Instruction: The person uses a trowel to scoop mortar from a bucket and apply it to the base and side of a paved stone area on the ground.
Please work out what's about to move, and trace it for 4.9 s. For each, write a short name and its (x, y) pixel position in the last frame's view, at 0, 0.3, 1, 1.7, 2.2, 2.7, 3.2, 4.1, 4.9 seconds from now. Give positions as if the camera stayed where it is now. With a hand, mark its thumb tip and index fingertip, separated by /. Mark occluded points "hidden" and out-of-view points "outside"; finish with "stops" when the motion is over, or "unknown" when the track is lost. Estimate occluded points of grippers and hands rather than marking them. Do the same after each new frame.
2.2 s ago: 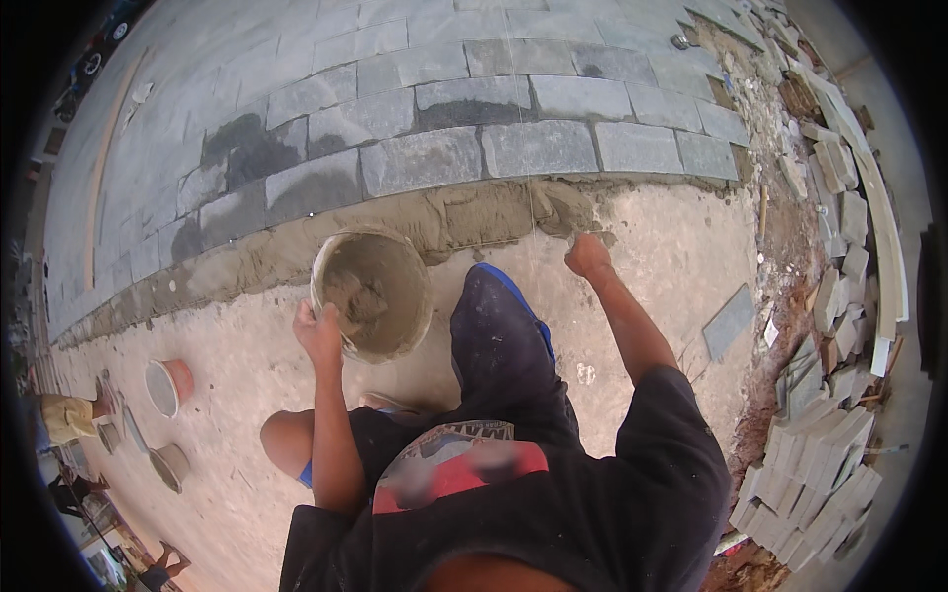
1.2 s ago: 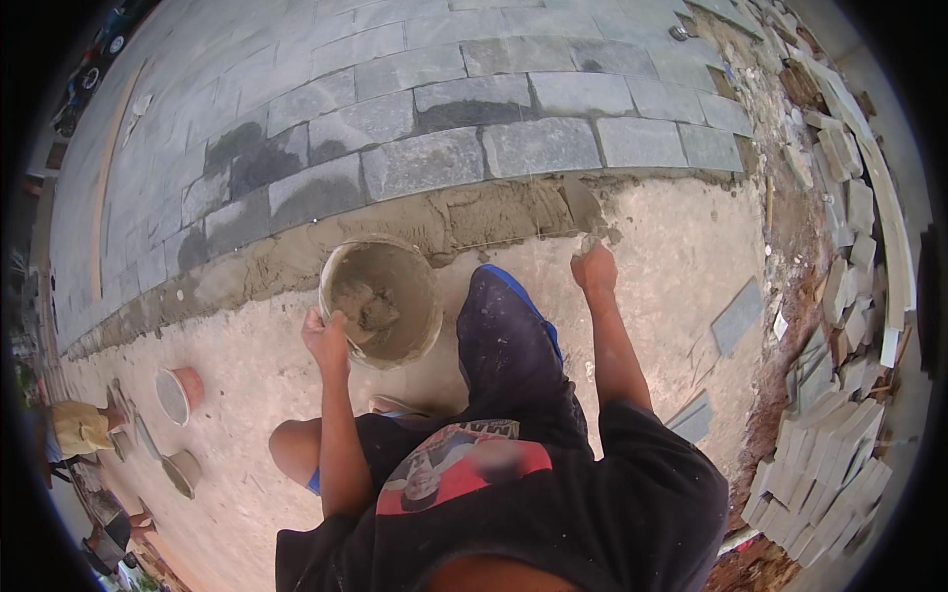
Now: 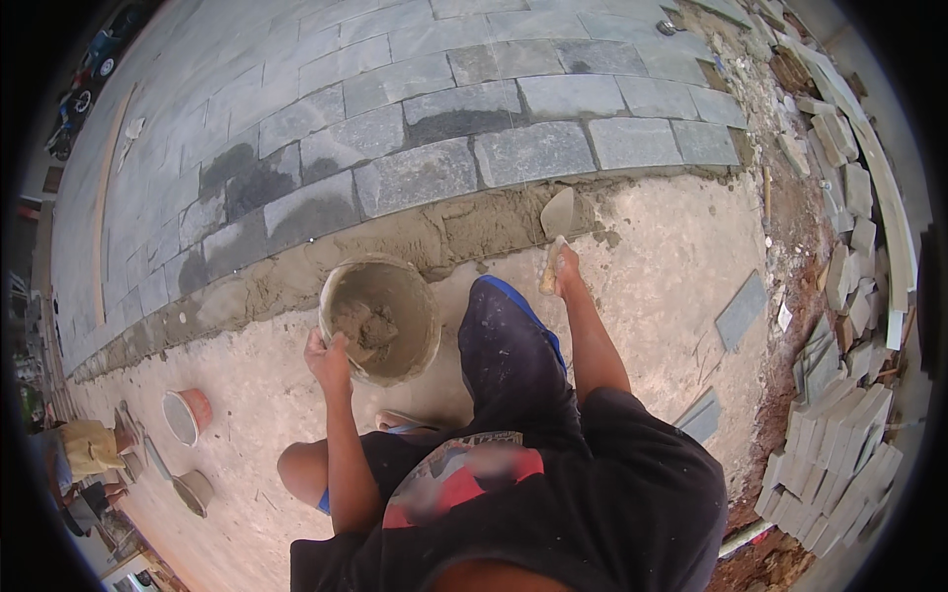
pointed trowel with wooden handle: (558, 229) (570, 231) (595, 225) (570, 226) (553, 242) (549, 254) (543, 234) (525, 239) (531, 239)
white mortar-stained bucket: (381, 318) (386, 315) (384, 316) (382, 317) (388, 309) (389, 312) (381, 318) (370, 309) (366, 290)
left hand: (341, 335)/(339, 330) (345, 332)/(344, 327) (343, 334)/(341, 328) (344, 334)/(342, 330) (348, 324)/(346, 319) (353, 324)/(349, 322) (347, 331)/(345, 326) (335, 322)/(333, 313) (332, 299)/(331, 291)
right hand: (560, 239)/(549, 246) (573, 244)/(567, 255) (591, 246)/(598, 252) (569, 231)/(559, 243) (555, 263)/(554, 269) (544, 274)/(545, 278) (540, 250)/(532, 258) (524, 249)/(517, 257) (535, 255)/(530, 266)

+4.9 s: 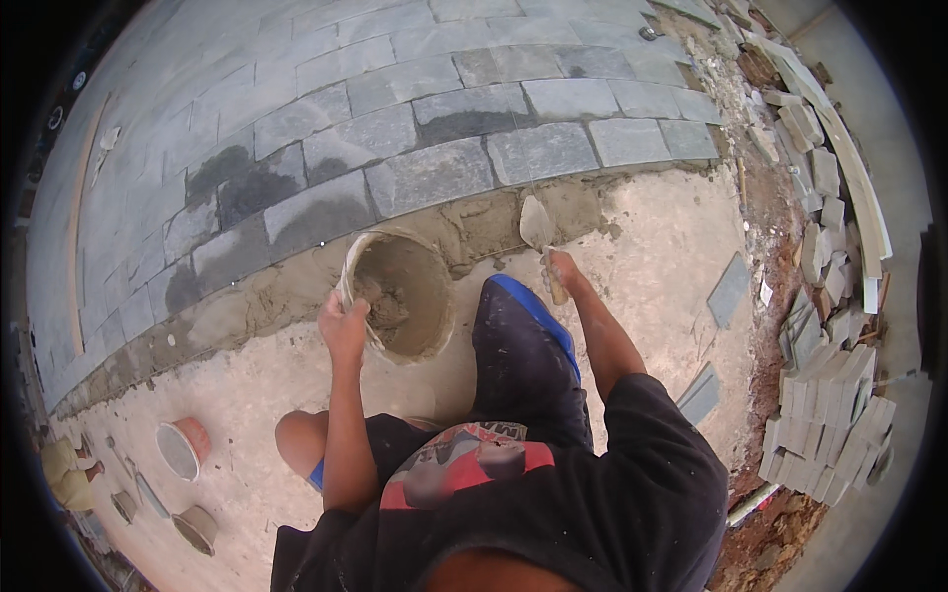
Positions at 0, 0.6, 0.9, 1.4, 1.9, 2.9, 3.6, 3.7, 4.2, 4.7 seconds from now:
pointed trowel with wooden handle: (541, 235) (533, 233) (522, 233) (486, 246) (451, 270) (436, 272) (445, 308) (468, 295) (507, 232) (512, 246)
white mortar-stained bucket: (398, 293) (395, 293) (384, 292) (372, 294) (369, 291) (391, 287) (390, 266) (367, 267) (345, 273) (342, 276)
left hand: (361, 305)/(359, 297) (359, 302)/(357, 297) (349, 304)/(346, 300) (342, 301)/(341, 296) (336, 295)/(335, 285) (374, 297)/(366, 288) (345, 273)/(342, 270) (324, 276)/(321, 274) (303, 281)/(299, 277) (298, 284)/(298, 281)
right hand: (546, 250)/(540, 262) (535, 242)/(528, 255) (523, 242)/(514, 251) (488, 253)/(481, 266) (471, 322)/(471, 302) (455, 303)/(456, 291) (473, 338)/(461, 328) (494, 327)/(481, 314) (526, 266)/(533, 243) (527, 275)/(538, 259)

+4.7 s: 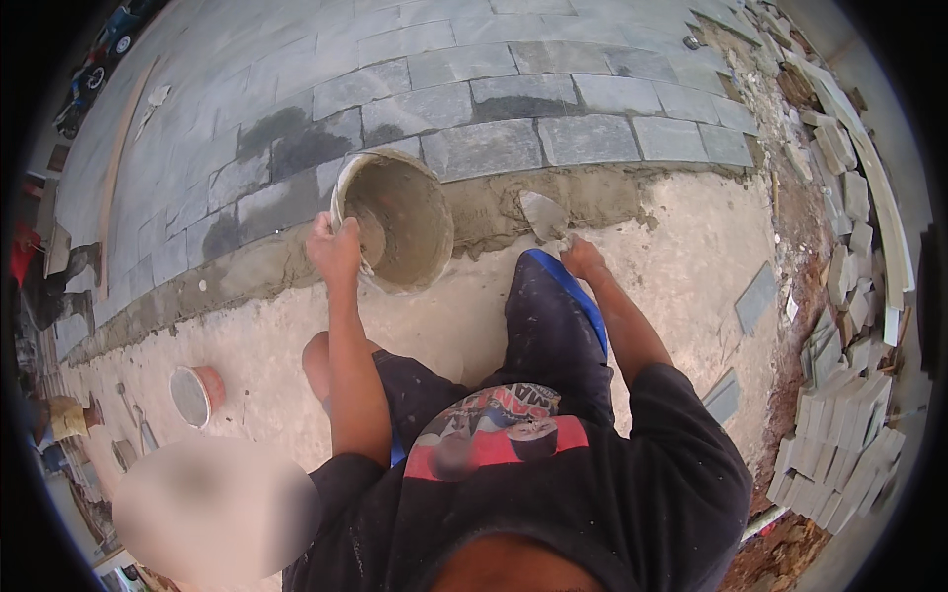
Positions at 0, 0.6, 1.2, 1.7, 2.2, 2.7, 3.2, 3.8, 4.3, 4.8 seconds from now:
pointed trowel with wooden handle: (550, 223) (545, 237) (540, 232) (578, 223) (592, 212) (567, 212) (536, 263) hidden hidden hidden
white mortar-stained bucket: (391, 222) (391, 224) (384, 233) (389, 232) (398, 226) (382, 255) (329, 426) (255, 524) (188, 525) (144, 499)
left hand: (348, 224)/(348, 223) (349, 225)/(348, 225) (344, 232)/(343, 227) (345, 236)/(344, 230) (357, 222)/(349, 214) (358, 251)/(348, 252) (293, 435)/(297, 442) (224, 561)/(241, 562) (163, 575)/(173, 574) (228, 589)/outside
right hand: (563, 251)/(574, 238) (568, 266)/(566, 260) (565, 253)/(570, 248) (591, 244)/(601, 244) (602, 235)/(609, 241) (588, 227)/(591, 232) (568, 264)/(574, 262) (545, 214)/(561, 221) (394, 144)/(410, 150) (295, 318)/(323, 319)

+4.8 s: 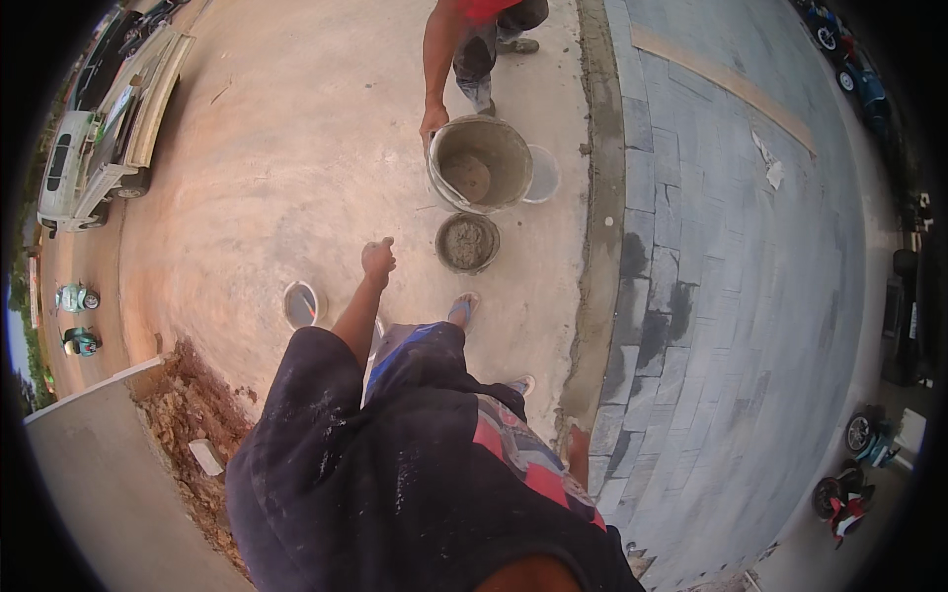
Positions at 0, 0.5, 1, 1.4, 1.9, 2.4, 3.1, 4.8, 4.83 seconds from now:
pointed trowel with wooden handle: hidden (537, 468) (462, 531) (426, 497) (435, 483) (429, 513) (413, 548) (493, 586) (498, 584)
dark mortar bucket with wire handle: (468, 243) (484, 230) (489, 234) (498, 252) (533, 319) (561, 399) (573, 485) (526, 549) (525, 548)
left hand: (392, 238)/(388, 247) (492, 259)/(480, 254) (495, 241)/(483, 239) (468, 234)/(468, 237) (520, 271)/(511, 272) (572, 355)/(567, 355) (580, 447)/(577, 445) (521, 519)/(517, 518) (519, 518)/(516, 517)
right hand: (572, 423)/(567, 428) (531, 486)/(524, 492) (447, 538)/(444, 546) (414, 501)/(402, 505) (426, 483)/(409, 484) (421, 509)/(409, 508) (408, 544)/(400, 542) outside (487, 591)/(485, 591)

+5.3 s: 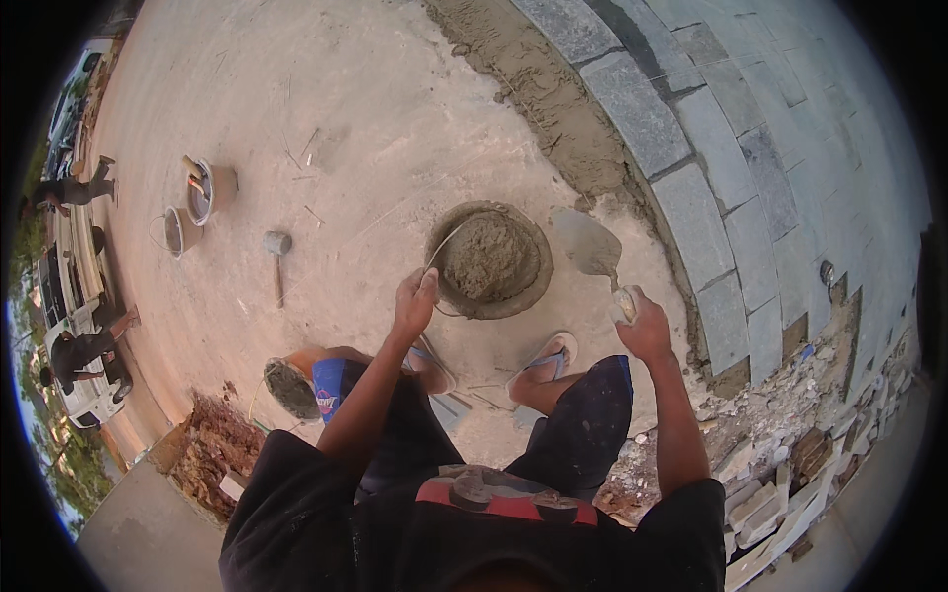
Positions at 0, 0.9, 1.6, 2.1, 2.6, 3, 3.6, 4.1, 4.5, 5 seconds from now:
pointed trowel with wooden handle: (600, 259) (533, 295) (631, 259) (641, 215) (632, 228) (558, 220) (555, 235) (542, 288) (576, 241) (542, 289)
dark mortar bucket with wire handle: (489, 260) (518, 251) (518, 245) (517, 243) (524, 242) (522, 247) (521, 245) (523, 252) (525, 252) (533, 260)
left hand: (439, 268)/(441, 284) (462, 217)/(473, 228) (461, 210)/(467, 207) (460, 207)/(465, 203) (470, 202)/(471, 202) (479, 203)/(479, 212) (475, 204)/(476, 206) (478, 205)/(479, 221) (483, 205)/(483, 220) (500, 213)/(487, 234)
right hand: (615, 316)/(625, 294) (532, 312)/(540, 292) (624, 288)/(640, 268) (642, 260)/(653, 249) (644, 257)/(657, 253) (589, 265)/(595, 251) (571, 285)/(580, 268) (545, 301)/(548, 289) (588, 303)/(601, 278) (544, 306)/(545, 297)

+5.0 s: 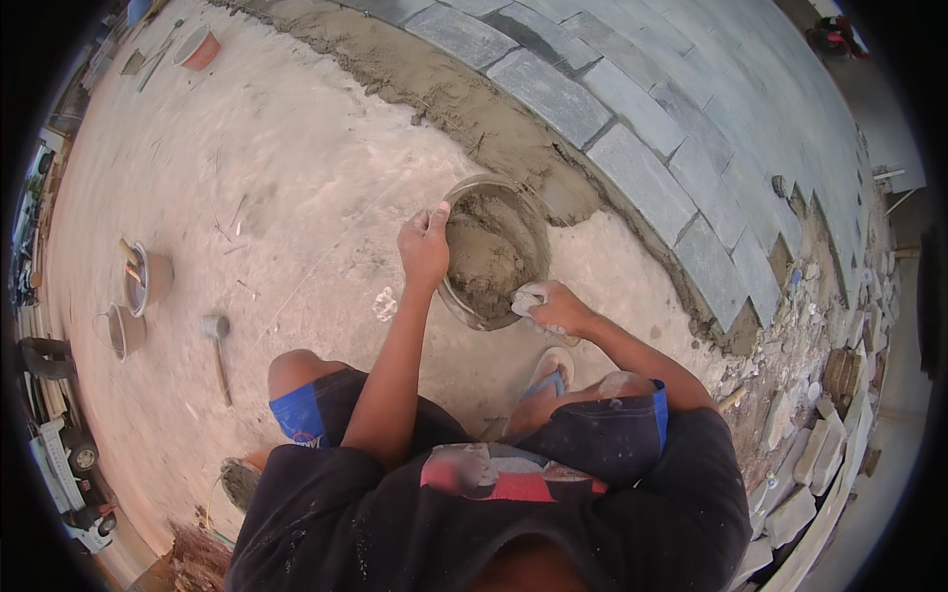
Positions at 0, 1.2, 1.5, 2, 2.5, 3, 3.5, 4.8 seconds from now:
pointed trowel with wooden handle: (511, 293) (619, 242) (619, 237) (632, 237) (598, 247) (577, 201) (562, 207) (511, 249)
left hand: (440, 208)/(431, 239) (428, 202)/(431, 212) (425, 200)/(427, 212) (414, 205)/(420, 216) (418, 204)/(423, 216) (419, 204)/(426, 217) (425, 198)/(431, 218) (453, 211)/(438, 237)
right hand: (520, 309)/(517, 303) (630, 275)/(642, 264) (635, 267)/(648, 259) (643, 271)/(650, 272) (620, 269)/(629, 274) (584, 215)/(581, 232) (582, 224)/(590, 228) (532, 280)/(535, 270)

